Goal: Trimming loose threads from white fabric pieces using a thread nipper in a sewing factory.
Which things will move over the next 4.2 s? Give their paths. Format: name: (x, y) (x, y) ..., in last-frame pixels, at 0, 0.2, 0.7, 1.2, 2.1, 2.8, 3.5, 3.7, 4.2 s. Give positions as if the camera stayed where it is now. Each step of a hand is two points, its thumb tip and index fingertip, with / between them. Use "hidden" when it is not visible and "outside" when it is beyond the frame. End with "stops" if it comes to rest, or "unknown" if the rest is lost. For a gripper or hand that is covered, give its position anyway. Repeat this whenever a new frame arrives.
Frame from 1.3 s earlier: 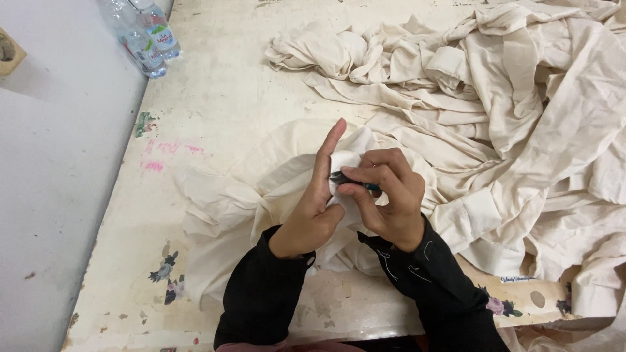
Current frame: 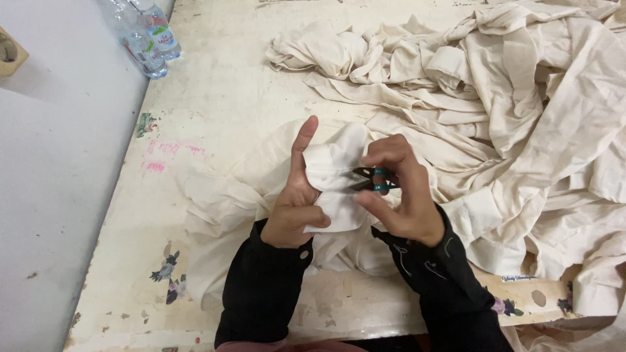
black and teal thread nipper: (373, 179) (356, 187) (369, 193) (384, 193) (382, 297) (418, 146) (416, 186) (389, 167) (375, 174)
white shirt with label: (308, 191) (307, 190) (310, 192) (300, 191) (273, 179) (308, 176) (302, 175) stops
left hand: (336, 218)/(310, 129) (330, 221)/(305, 130) (321, 220)/(298, 128) (268, 169)/(236, 109) (232, 173)/(228, 125) (331, 181)/(313, 142) (339, 179)/(332, 147) (338, 187)/(338, 146) (344, 189)/(347, 153)
right hand: (357, 195)/(367, 159) (339, 192)/(344, 171) (353, 203)/(351, 184) (358, 189)/(356, 180) (375, 287)/(341, 288) (389, 130)/(391, 137) (394, 207)/(398, 185) (367, 166)/(386, 144) (361, 169)/(366, 157)

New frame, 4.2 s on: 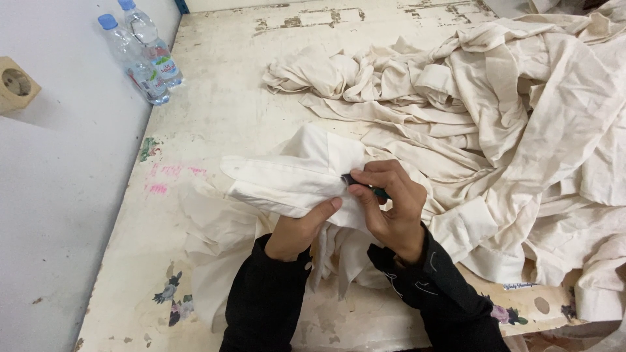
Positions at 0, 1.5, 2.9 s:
black and teal thread nipper: (365, 187) (393, 229) (360, 192)
left hand: (338, 203)/(339, 168) (321, 207)/(327, 191) (310, 229)/(318, 221)
right hand: (352, 183)/(356, 172) (364, 226)/(363, 237) (339, 195)/(348, 174)

